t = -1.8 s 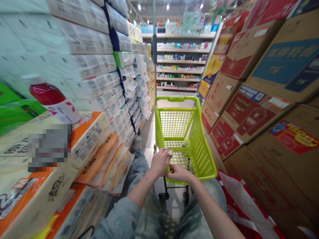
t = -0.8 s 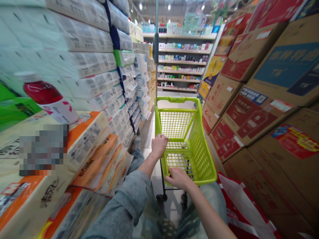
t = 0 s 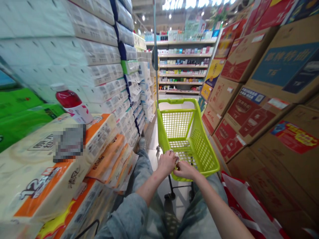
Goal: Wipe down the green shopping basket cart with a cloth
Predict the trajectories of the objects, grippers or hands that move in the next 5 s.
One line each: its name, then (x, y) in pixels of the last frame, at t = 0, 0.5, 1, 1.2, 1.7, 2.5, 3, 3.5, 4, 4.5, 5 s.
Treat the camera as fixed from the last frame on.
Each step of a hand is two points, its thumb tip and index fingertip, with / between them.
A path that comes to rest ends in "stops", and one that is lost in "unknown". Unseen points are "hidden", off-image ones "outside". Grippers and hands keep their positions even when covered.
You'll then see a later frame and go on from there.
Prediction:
green shopping basket cart: (184, 138) (184, 135) (182, 134) (180, 134) stops
grey-white cleaning cloth: (176, 158) (177, 149) (179, 151) (180, 152) (180, 153) (183, 156) (171, 143) (179, 154) (174, 156) (173, 158) (175, 159)
left hand: (177, 157)/(175, 156) (178, 148)/(176, 149) (179, 151)/(177, 151) (179, 152)/(177, 152) (180, 154)/(179, 153) (181, 156)/(181, 151) (170, 142)/(171, 138) (181, 160)/(182, 152) (173, 157)/(176, 156) (172, 157)/(175, 160) (174, 156)/(176, 159)
right hand: (175, 171)/(179, 173) (181, 169)/(184, 170) (179, 164)/(184, 167) (180, 164)/(184, 167) (183, 164)/(187, 167) (186, 164)/(186, 165) (186, 162)/(184, 164) (185, 159)/(182, 163) (182, 158)/(181, 164) stops

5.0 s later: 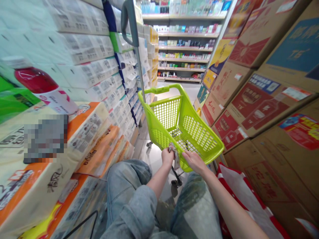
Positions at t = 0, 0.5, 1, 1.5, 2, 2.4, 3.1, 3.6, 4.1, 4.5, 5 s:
green shopping basket cart: (179, 127) (179, 126) (179, 128) (179, 127) (179, 128) (178, 127) (173, 128) stops
grey-white cleaning cloth: (174, 153) (169, 146) (167, 140) (176, 148) (166, 131) (162, 130) (163, 130) (161, 129) (165, 130) (164, 130) (168, 133)
left hand: (173, 149)/(175, 153) (167, 143)/(167, 143) (164, 134)/(165, 134) (174, 140)/(171, 140) (162, 125)/(159, 126) (162, 129)/(163, 127) (161, 129)/(162, 129) (162, 129)/(161, 130) (163, 131)/(163, 132) (164, 130)/(162, 131) (165, 136)/(170, 130)
right hand: (182, 153)/(182, 158) (181, 152)/(181, 157) (183, 153)/(183, 160) (182, 153)/(183, 160) (181, 153)/(184, 160) (183, 151)/(186, 158) (187, 151)/(190, 157) (186, 150)/(188, 156) (188, 150)/(190, 156) (189, 148)/(190, 155) (177, 140)/(178, 144)

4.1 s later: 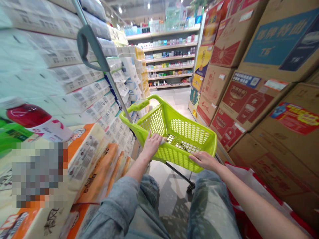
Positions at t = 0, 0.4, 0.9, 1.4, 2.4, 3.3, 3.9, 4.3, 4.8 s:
green shopping basket cart: (170, 135) (170, 136) (171, 136) (173, 136) (174, 136) (175, 137) (175, 138) (177, 139) (178, 139)
grey-white cleaning cloth: (163, 140) (162, 139) (167, 142) (157, 148) (155, 151) (158, 144) (157, 157) (152, 145) (161, 147)
left hand: (162, 141)/(162, 141) (162, 140)/(161, 141) (165, 146)/(169, 139) (156, 148)/(156, 145) (154, 149)/(152, 148) (149, 140)/(149, 140) (154, 155)/(155, 153) (148, 143)/(147, 141) (158, 143)/(159, 142)
right hand: (190, 156)/(194, 162) (190, 154)/(193, 161) (177, 148)/(179, 152) (182, 147)/(184, 152) (183, 147)/(185, 153) (183, 147)/(186, 153) stops

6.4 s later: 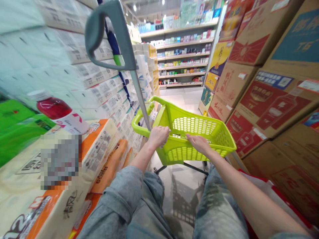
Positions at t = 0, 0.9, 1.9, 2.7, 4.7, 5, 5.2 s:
green shopping basket cart: (181, 133) (183, 134) (185, 134) (188, 137) (188, 138) stops
grey-white cleaning cloth: hidden (169, 144) hidden (159, 132) (159, 135) (160, 136) (158, 122)
left hand: (169, 131)/(167, 133) (166, 149)/(170, 146) unknown
right hand: (186, 135)/(187, 143) (177, 133)/(179, 141) (178, 135)/(180, 142) (180, 136)/(182, 144) (179, 133)/(182, 142) (168, 133)/(171, 142) (169, 134)/(172, 143)

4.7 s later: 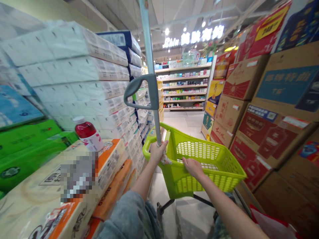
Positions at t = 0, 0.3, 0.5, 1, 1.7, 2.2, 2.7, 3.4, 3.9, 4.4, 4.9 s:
green shopping basket cart: (191, 163) (192, 163) (192, 164) (192, 164) (192, 162) (191, 163) (191, 161) (189, 161) (184, 154) (181, 154) (185, 152)
grey-white cleaning cloth: (164, 157) (165, 158) (164, 146) (163, 157) (163, 151) (161, 134) (163, 152) (162, 158) (166, 157) (167, 156) (175, 161)
left hand: (167, 141)/(165, 147) (166, 142)/(163, 147) (164, 130)/(162, 135) (166, 140)/(163, 143) (167, 134)/(163, 137) (160, 133)/(153, 123) (160, 155)/(162, 150) (158, 161)/(159, 155) (162, 158)/(165, 157) (163, 156)/(162, 152) (170, 162)/(173, 154)
right hand: (183, 157)/(186, 167) (172, 156)/(175, 165) (173, 157)/(175, 166) (173, 157)/(175, 165) (173, 156)/(175, 164) (172, 155)/(175, 164) (172, 155)/(175, 164) (173, 155)/(176, 164) (178, 153)/(180, 162) (177, 152)/(177, 158) (179, 152)/(180, 161)

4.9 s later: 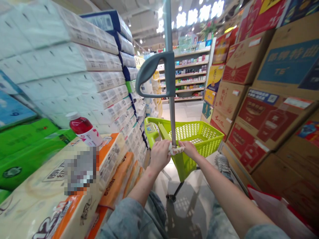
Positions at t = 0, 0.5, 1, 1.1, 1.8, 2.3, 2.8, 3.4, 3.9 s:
green shopping basket cart: (184, 141) (185, 142) (187, 143) (187, 142) (190, 144) (188, 144) (188, 143) (188, 142) (183, 143)
grey-white cleaning cloth: (175, 150) (155, 166) (175, 155) (172, 155) (166, 150) (163, 148) (172, 148) (171, 149) (178, 150)
left hand: (170, 151)/(172, 143) (154, 171)/(152, 162) (173, 160)/(175, 149) (170, 158)/(171, 148) unknown

